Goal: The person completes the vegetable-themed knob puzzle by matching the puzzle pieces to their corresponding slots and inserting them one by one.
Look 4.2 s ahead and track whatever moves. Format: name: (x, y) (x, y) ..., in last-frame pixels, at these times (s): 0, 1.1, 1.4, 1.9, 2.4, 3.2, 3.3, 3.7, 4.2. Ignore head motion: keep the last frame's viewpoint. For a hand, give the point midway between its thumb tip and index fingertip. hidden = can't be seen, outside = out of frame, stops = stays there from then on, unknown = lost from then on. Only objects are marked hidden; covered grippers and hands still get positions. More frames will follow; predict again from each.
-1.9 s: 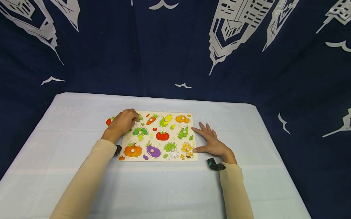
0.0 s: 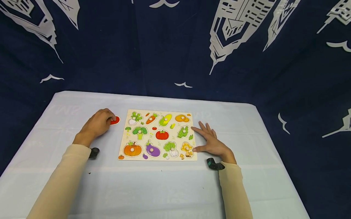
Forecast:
red tomato puzzle piece: (114, 120) (119, 120) (129, 119) (153, 128) (161, 132) (163, 135) (163, 135) (163, 135) hidden
left hand: (116, 120) (122, 120) (132, 120) (157, 129) (165, 132) (166, 136) stops

